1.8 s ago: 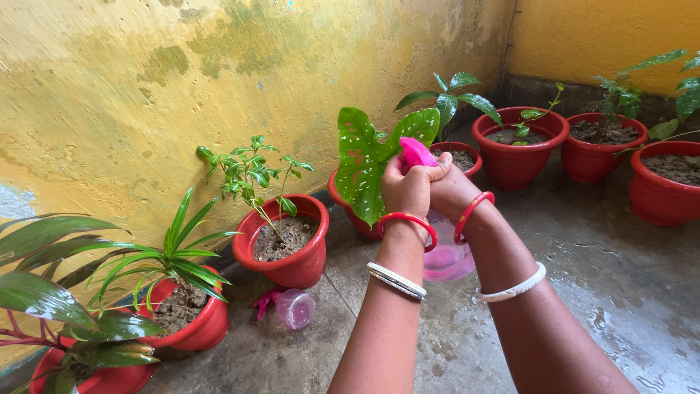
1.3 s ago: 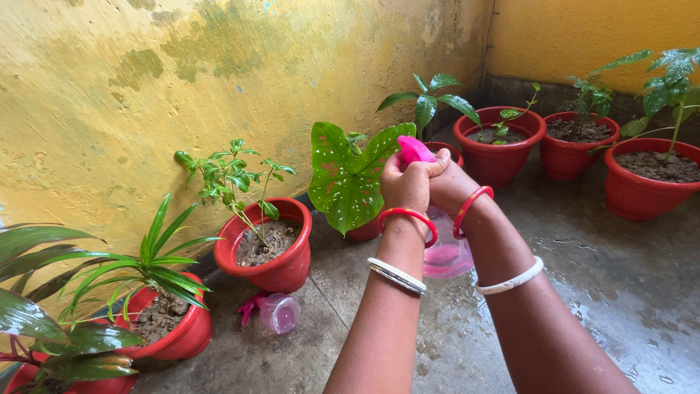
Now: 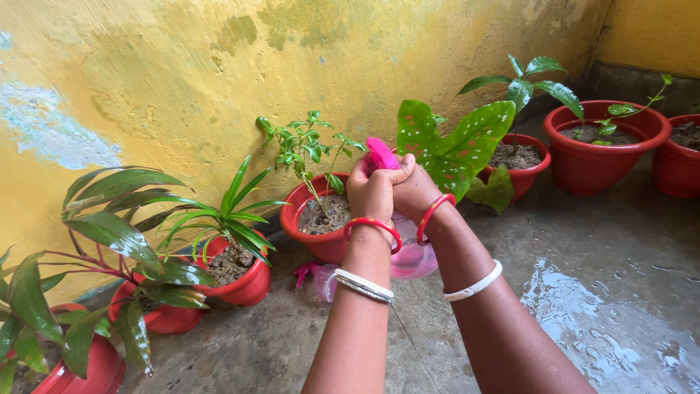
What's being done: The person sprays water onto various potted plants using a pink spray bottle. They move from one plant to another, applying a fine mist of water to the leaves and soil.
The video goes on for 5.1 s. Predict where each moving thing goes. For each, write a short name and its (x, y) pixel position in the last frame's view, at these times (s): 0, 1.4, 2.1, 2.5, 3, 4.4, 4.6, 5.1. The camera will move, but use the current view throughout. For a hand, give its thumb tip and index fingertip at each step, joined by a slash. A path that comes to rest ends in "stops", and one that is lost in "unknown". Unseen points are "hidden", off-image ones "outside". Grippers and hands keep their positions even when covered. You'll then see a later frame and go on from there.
pink spray bottle: (404, 230) (378, 229) (369, 235) (386, 232) (354, 239) (338, 248) (341, 248) (350, 243)
left hand: (410, 160)/(391, 150) (378, 165)/(360, 159) (372, 171)/(357, 167) (387, 165)/(369, 160) (349, 175)/(336, 173) (330, 185)/(317, 182) (332, 185)/(318, 182) (342, 178)/(328, 174)
right hand: (369, 186)/(370, 172) (341, 194)/(341, 179) (337, 199)/(334, 180) (352, 191)/(352, 177) (320, 201)/(320, 191) (307, 212)/(307, 201) (309, 211)/(307, 200) (319, 206)/(319, 193)

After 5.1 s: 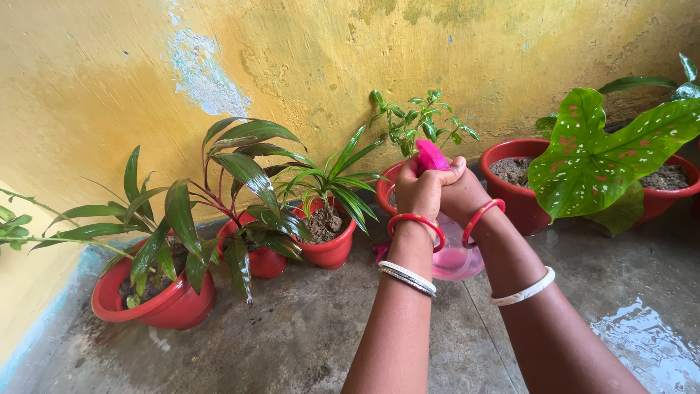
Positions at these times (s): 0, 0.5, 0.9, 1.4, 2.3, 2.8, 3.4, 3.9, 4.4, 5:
pink spray bottle: (448, 231) (415, 233) (393, 241) (373, 242) (351, 245) (338, 252) (342, 249) (345, 242) (330, 250) (306, 254)
left hand: (462, 163)/(444, 157) (421, 164)/(404, 156) (394, 176)/(376, 169) (372, 178)/(357, 173) (347, 181)/(328, 179) (330, 188)/(311, 182) (335, 186)/(320, 181) (337, 179)/(321, 177) (320, 184)/(304, 181) (292, 188)/(271, 183)
right hand: (419, 188)/(421, 175) (384, 189)/(385, 178) (361, 199)/(359, 189) (343, 206)/(341, 193) (317, 210)/(316, 200) (301, 217)/(298, 204) (306, 214)/(305, 203) (312, 207)/(310, 197) (292, 215)/(290, 203) (267, 221)/(265, 210)

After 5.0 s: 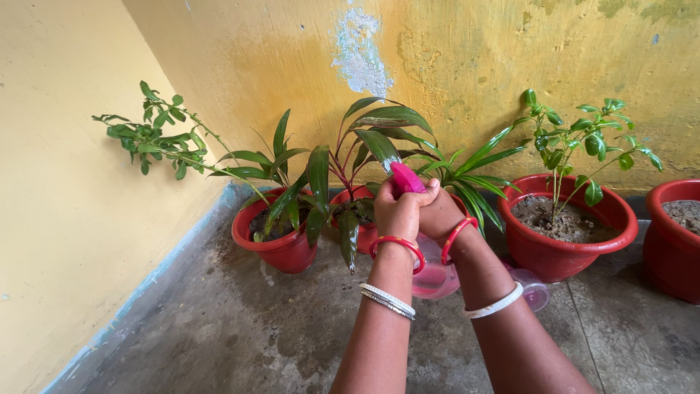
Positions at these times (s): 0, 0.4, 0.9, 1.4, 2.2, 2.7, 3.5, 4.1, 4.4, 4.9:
pink spray bottle: (429, 250) (414, 247) (405, 246) (406, 249) (412, 243) (395, 250) (354, 264) (355, 260) (353, 261) (344, 264)
left hand: (438, 183)/(414, 173) (421, 180)/(400, 175) (414, 181)/(397, 175) (408, 182)/(389, 174) (416, 178)/(400, 171) (398, 184)/(382, 178) (349, 198)/(337, 194) (348, 197)/(336, 192) (347, 198)/(332, 194) (334, 201)/(319, 196)
right hand: (396, 207)/(395, 196) (382, 203)/(381, 196) (375, 203)/(375, 193) (373, 212)/(371, 199) (380, 202)/(379, 190) (361, 205)/(359, 195) (319, 225)/(316, 211) (321, 223)/(320, 211) (320, 227)/(318, 215) (310, 234)/(309, 223)

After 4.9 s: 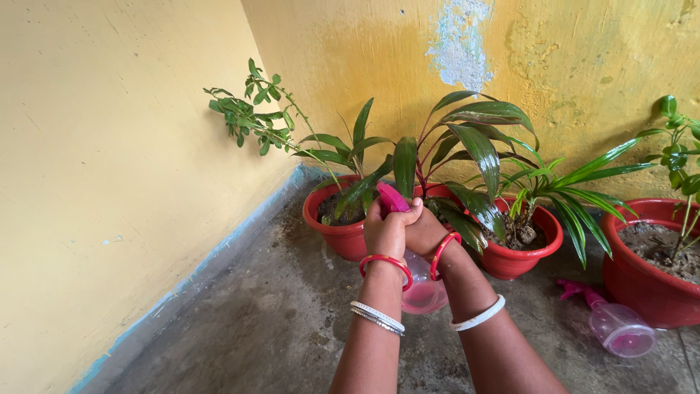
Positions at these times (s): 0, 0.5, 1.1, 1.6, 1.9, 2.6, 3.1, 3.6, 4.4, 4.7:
pink spray bottle: (418, 267) (403, 265) (419, 265) (443, 265) (457, 261) (486, 254) (494, 251) (462, 256) (430, 261) (428, 262)
left hand: (420, 200)/(402, 192) (406, 201)/(389, 195) (427, 201)/(413, 195) (454, 202)/(438, 195) (469, 195)/(450, 190) (504, 187)/(479, 179) (514, 185)/(490, 177) (471, 189)/(453, 181) (438, 199)/(422, 193) (439, 200)/(423, 194)
right hand: (384, 229)/(383, 218) (372, 228)/(371, 215) (391, 224)/(390, 211) (415, 219)/(413, 206) (429, 211)/(427, 202) (453, 206)/(453, 194) (460, 203)/(465, 197) (429, 211)/(427, 198) (401, 216)/(402, 208) (403, 218)/(406, 212)

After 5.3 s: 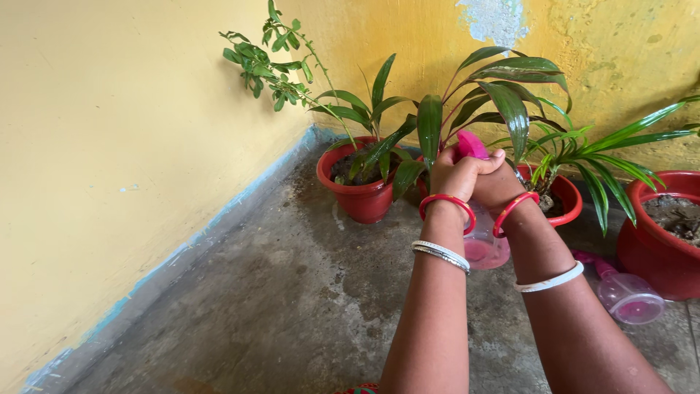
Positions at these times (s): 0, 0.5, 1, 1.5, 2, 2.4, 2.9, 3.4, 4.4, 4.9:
pink spray bottle: (480, 219) (495, 221) (516, 215) (470, 215) (443, 220) (429, 219) (429, 218) (457, 220) (447, 214) (469, 213)
left hand: (502, 155)/(486, 147) (515, 154)/(499, 148) (538, 141)/(511, 135) (489, 142)/(465, 136) (457, 152)/(439, 144) (439, 151)/(423, 142) (443, 152)/(429, 143) (474, 152)/(455, 142) (461, 143)/(444, 134) (487, 140)/(464, 128)
right hand: (457, 175)/(456, 166) (465, 175)/(465, 166) (486, 164)/(487, 156) (439, 167)/(440, 154) (415, 171)/(417, 166) (398, 173)/(398, 161) (404, 172)/(409, 164) (434, 170)/(429, 160) (416, 164)/(417, 158) (437, 167)/(439, 159)

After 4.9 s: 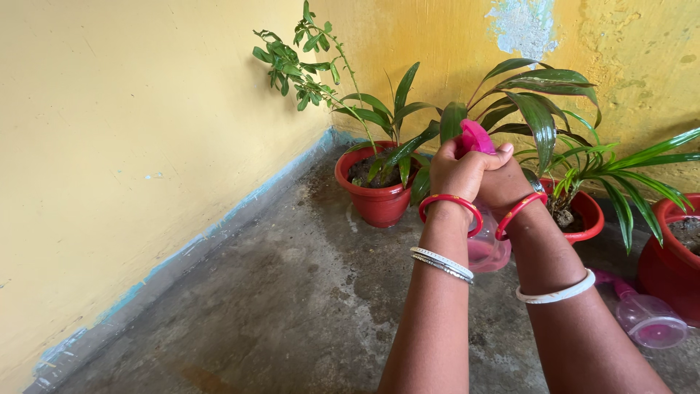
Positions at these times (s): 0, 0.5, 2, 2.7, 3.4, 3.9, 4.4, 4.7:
pink spray bottle: (486, 220) (500, 224) (509, 225) (514, 231) (616, 261) (653, 280) (677, 288) outside
left hand: (509, 149)/(486, 137) (525, 151)/(503, 142) (531, 153)/(515, 143) (541, 158)/(525, 144) (676, 188)/(646, 174) outside/(687, 187) outside outside
right hand: (455, 174)/(458, 166) (468, 176)/(469, 167) (477, 174)/(477, 165) (482, 172)/(481, 165) (579, 201)/(587, 196) (611, 216)/(617, 209) (640, 220)/(651, 214) (697, 225)/outside

